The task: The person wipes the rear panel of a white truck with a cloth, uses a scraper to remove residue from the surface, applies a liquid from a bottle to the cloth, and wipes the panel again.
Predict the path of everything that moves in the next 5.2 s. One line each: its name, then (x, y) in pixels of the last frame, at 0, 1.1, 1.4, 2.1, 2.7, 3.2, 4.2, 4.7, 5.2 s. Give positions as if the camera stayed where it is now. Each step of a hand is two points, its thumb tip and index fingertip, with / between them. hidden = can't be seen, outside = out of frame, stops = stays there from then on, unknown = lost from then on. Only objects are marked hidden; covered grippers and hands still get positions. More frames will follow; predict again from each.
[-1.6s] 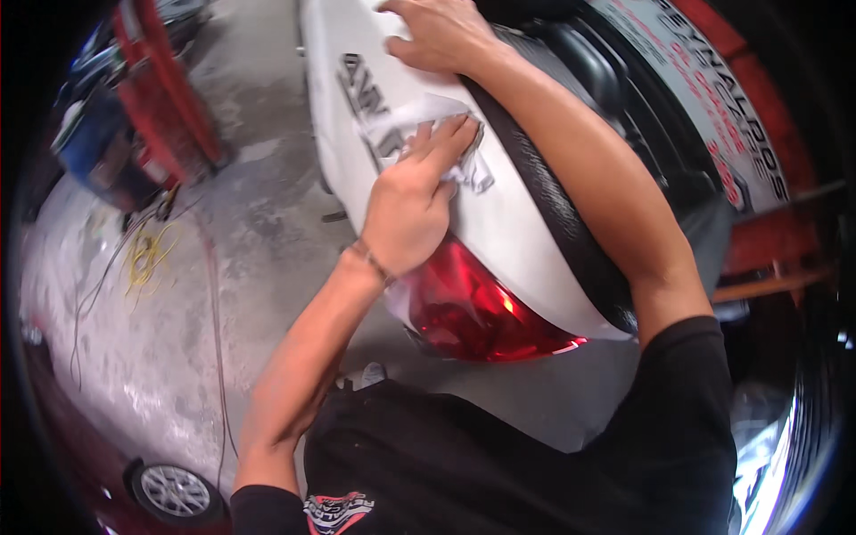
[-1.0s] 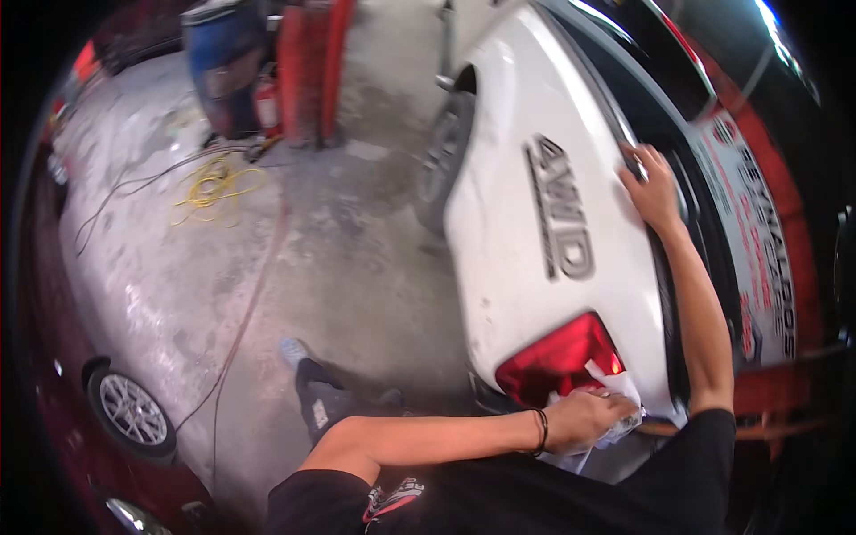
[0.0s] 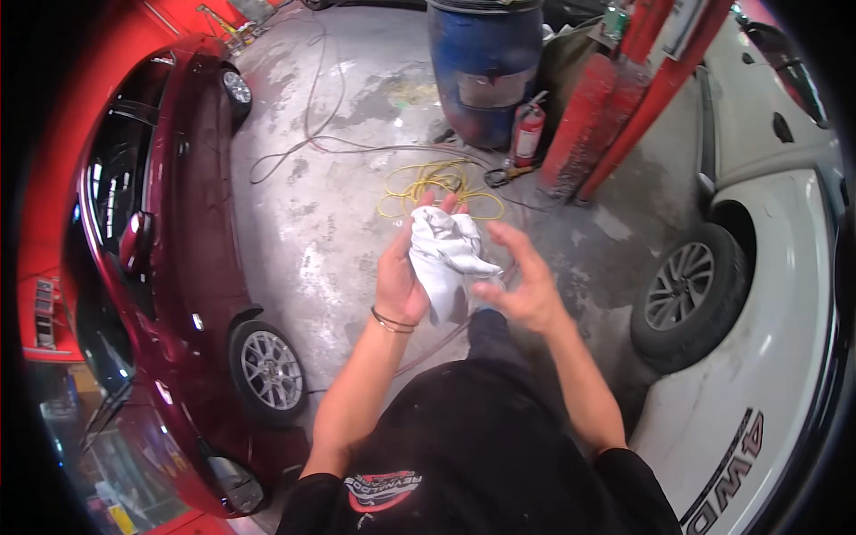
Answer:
white cloth: (445, 254) (495, 60) (518, 52) (599, 67) (599, 66) (574, 105) (612, 87) (606, 98) (604, 99)
clear glass bottle with green label: (615, 23) (615, 23) (615, 23) (615, 23) (606, 4) outside (622, 89) (614, 78) (618, 60)
left hand: (407, 214)/(434, 191) (474, 35)/(488, 43) (513, 47)/(525, 56) (584, 78)/(602, 75) (612, 14)/(614, 5) outside (598, 83)/(642, 82) (592, 69)/(635, 72) (598, 56)/(635, 54)
right hand: (484, 269)/(490, 232) (528, 63)/(532, 65) (530, 41)/(545, 41) (607, 74)/(614, 75) (620, 73)/(618, 73) (602, 120)/(611, 115) (628, 88)/(641, 104) (617, 95)/(629, 107) (621, 98)/(629, 109)

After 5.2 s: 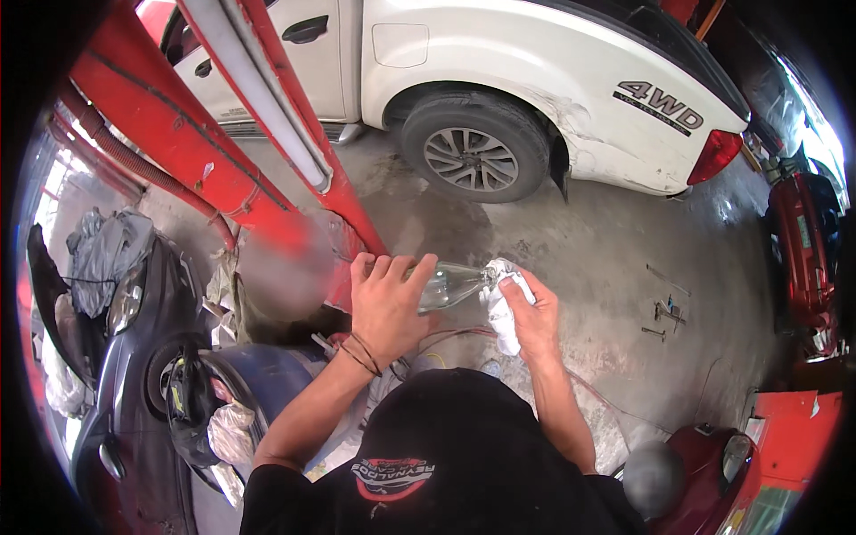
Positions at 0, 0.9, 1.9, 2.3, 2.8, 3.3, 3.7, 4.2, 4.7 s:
white cloth: (503, 302) (454, 304) (434, 302) (540, 257) (636, 238) (659, 245) (679, 164) (687, 172) (692, 171)
clear glass bottle with green label: (447, 285) (382, 286) (234, 255) (263, 250) (612, 102) hidden hidden hidden hidden
left hand: (429, 311)/(433, 260) (384, 313)/(381, 260) (262, 265)/(238, 252) (283, 253)/(252, 250) (704, 183)/(699, 160) (709, 104)/(708, 112) (710, 85)/(705, 80) (708, 87)/(706, 79) (707, 79)/(704, 74)
right hand: (504, 283)/(498, 269) (456, 280)/(449, 272) (435, 279)/(430, 269) (545, 239)/(533, 231) (642, 220)/(632, 215) (673, 242)/(668, 241) (689, 162)/(686, 167) (690, 169)/(690, 173) (693, 169)/(695, 172)

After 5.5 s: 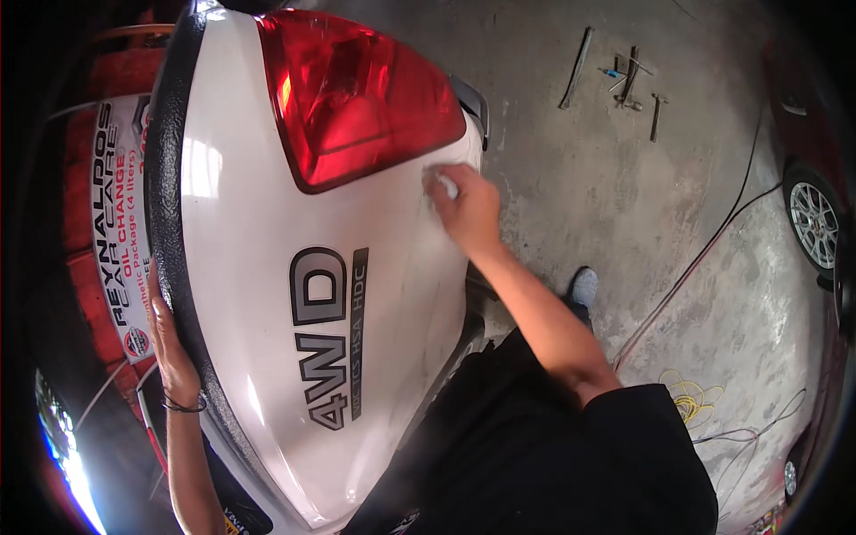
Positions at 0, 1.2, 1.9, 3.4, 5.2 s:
white cloth: (441, 185) hidden (469, 116) (469, 149) hidden
left hand: (152, 302)/(151, 261) (152, 339)/(146, 304) (142, 376)/(134, 348) (124, 355)/(132, 339) unknown
right hand: (432, 183)/(436, 171) (427, 183)/(423, 172) (468, 123)/(469, 121) (468, 161)/(468, 153) (427, 395)/(419, 384)

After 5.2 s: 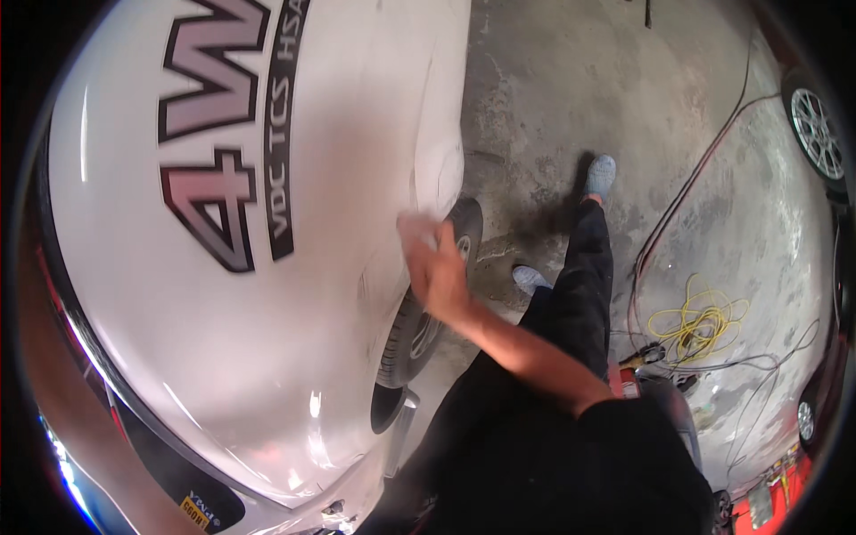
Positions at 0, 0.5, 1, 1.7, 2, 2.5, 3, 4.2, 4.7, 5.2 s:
white cloth: hidden (450, 299) (475, 204) (436, 245) (446, 238) (452, 212) (460, 309) (517, 404) (503, 397) (472, 374)
right hand: (417, 246)/(403, 221) (408, 294)/(390, 276) (434, 166)/(427, 144) (435, 244)/(435, 223) (454, 203)/(454, 193) (449, 219)/(449, 204) (445, 291)/(437, 284) (385, 370)/(354, 350) (402, 337)/(389, 330) (599, 320)/(604, 306)

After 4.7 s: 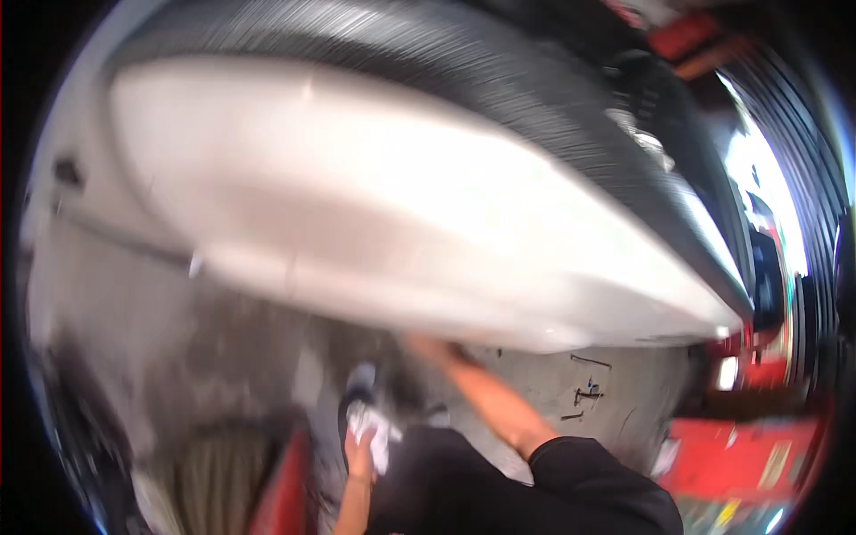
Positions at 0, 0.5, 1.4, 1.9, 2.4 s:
white cloth: (370, 431) (410, 401) outside (534, 498) outside
left hand: (374, 430)/(366, 415) (425, 403)/(416, 396) outside (546, 501)/(551, 490) outside
right hand: (405, 320)/(407, 304) (446, 460)/(446, 457) outside unknown

